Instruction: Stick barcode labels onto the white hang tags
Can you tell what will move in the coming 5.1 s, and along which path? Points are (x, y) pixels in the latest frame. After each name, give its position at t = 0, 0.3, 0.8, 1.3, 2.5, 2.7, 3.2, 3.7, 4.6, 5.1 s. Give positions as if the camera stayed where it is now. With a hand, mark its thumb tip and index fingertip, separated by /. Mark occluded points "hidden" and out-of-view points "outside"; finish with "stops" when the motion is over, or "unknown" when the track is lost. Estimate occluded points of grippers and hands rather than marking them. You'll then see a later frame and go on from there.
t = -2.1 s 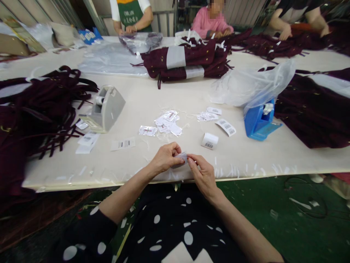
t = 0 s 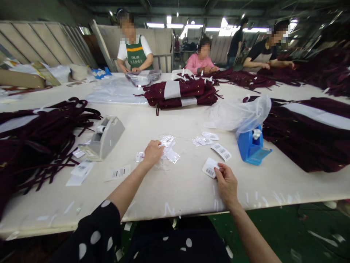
white hang tag: hidden hidden (165, 141) (167, 152) (195, 184) (196, 184) (192, 186) (191, 189) stops
left hand: (162, 147)/(161, 145) (169, 146)/(163, 142) (166, 144)/(165, 142) (171, 159)/(165, 160) (190, 191)/(186, 196) (191, 191)/(187, 196) (190, 187)/(188, 190) (186, 192)/(182, 195) (169, 188)/(169, 181) (176, 194)/(183, 195)
right hand: (217, 169)/(218, 165) (216, 169)/(217, 165) (216, 169)/(217, 165) (217, 171)/(219, 164) (198, 178)/(198, 179) (198, 180)/(198, 181) (197, 182)/(196, 184) (200, 182)/(199, 185) (197, 183)/(199, 188) (216, 171)/(222, 170)

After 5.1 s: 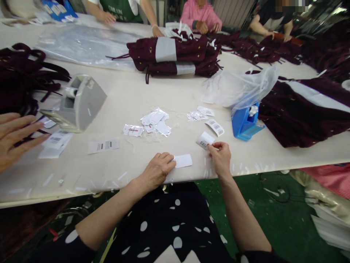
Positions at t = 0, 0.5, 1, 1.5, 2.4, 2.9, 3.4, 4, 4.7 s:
roll of barcode labels: (206, 141) (189, 173) (181, 168) (183, 168) (200, 140) (198, 135) stops
barcode label sticker: hidden hidden hidden hidden (217, 151) (209, 172) (194, 176) (185, 171) (189, 171)
left hand: (169, 166)/(175, 167) (185, 161)/(188, 151) (185, 169)/(184, 169) (184, 168)/(186, 172) (201, 138)/(202, 134) (204, 157)/(202, 170) (197, 168)/(192, 176) (164, 175)/(159, 181) (105, 185)/(105, 188)
right hand: (209, 145)/(215, 145) (196, 170)/(191, 157) (190, 162)/(188, 153) (187, 166)/(182, 163) (223, 153)/(218, 149) (208, 174)/(219, 159) (192, 181)/(201, 162) (185, 174)/(193, 160) (187, 171)/(190, 159)

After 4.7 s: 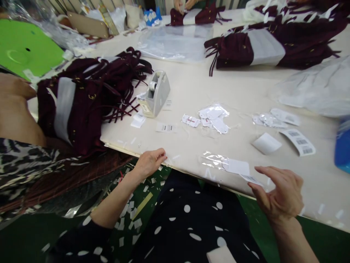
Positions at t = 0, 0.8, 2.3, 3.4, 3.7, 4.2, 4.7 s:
barcode label sticker: (252, 180) (256, 183) (261, 184) (248, 202) (243, 196) (251, 207) (249, 207)
left hand: (166, 158)/(165, 160) (162, 153)/(160, 153) (153, 154)/(149, 151) (247, 184)/(242, 194) (245, 185)/(235, 192) (248, 191)/(247, 195) (252, 195)/(243, 194)
right hand: (249, 179)/(258, 168) (252, 182)/(259, 173) (253, 183)/(256, 175) (244, 210)/(261, 183) (238, 198)/(257, 181) (255, 218)/(254, 169) (255, 211)/(240, 168)

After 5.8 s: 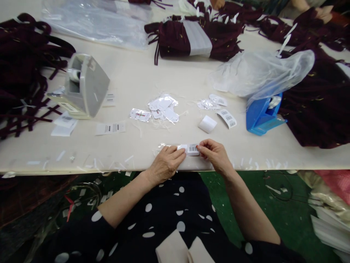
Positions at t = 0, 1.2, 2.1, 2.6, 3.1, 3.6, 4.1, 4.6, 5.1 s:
white hang tag: (186, 149) (186, 149) (186, 147) (190, 151) (188, 151) (180, 151) (174, 150) (182, 151) (193, 150)
barcode label sticker: (193, 149) (190, 150) (189, 147) (191, 151) (189, 151) (179, 151) (174, 150) (180, 150) (189, 150)
left hand: (180, 160)/(187, 156) (180, 160)/(186, 153) (183, 160)/(188, 153) (182, 161)/(187, 154) (179, 157)/(178, 146) (178, 158)/(176, 144) (172, 155)/(170, 146) (179, 156)/(175, 150) (190, 156)/(186, 150)
right hand: (199, 147)/(201, 149) (194, 148)/(195, 150) (191, 159)/(187, 150) (193, 161)/(190, 151) (196, 155)/(197, 148) (191, 156)/(188, 149) (185, 157)/(181, 148) (188, 153)/(190, 145) (194, 151)/(190, 149)

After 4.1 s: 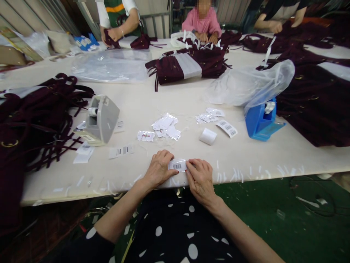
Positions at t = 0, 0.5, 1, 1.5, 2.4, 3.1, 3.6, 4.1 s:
roll of barcode labels: (208, 137) (208, 137) (208, 137) (208, 137) (191, 158) (187, 162) (187, 162) (192, 167)
white hang tag: (178, 166) (184, 166) (194, 164) (214, 108) stops
barcode label sticker: (178, 166) (184, 165) (192, 164) (219, 110) hidden hidden hidden hidden
left hand: (177, 171)/(174, 162) (183, 171)/(179, 166) (193, 170)/(189, 165) (174, 157)/(173, 152) (191, 158)/(191, 155) (187, 154)/(188, 154) (185, 153)/(186, 157) (186, 152)/(190, 159)
right hand: (189, 171)/(185, 163) (191, 168)/(193, 159) (196, 165)/(193, 163) (226, 111)/(228, 112) (195, 167)/(200, 148) (197, 160)/(195, 163) (194, 162)/(194, 159) (199, 164)/(194, 160)

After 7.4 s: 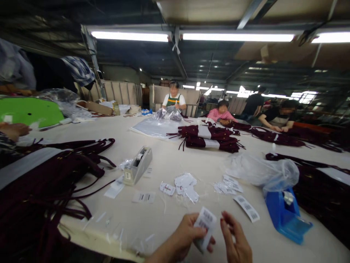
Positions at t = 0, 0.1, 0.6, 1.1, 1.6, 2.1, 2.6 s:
roll of barcode labels: (204, 227) (200, 221) (195, 217) (196, 219) (195, 221) (197, 228) (218, 222)
left hand: (210, 231)/(210, 227) (206, 223)/(205, 218) (199, 218)/(199, 215) (202, 221)/(204, 221) (202, 223)/(202, 229) (205, 226)/(202, 235) (225, 224)/(224, 226)

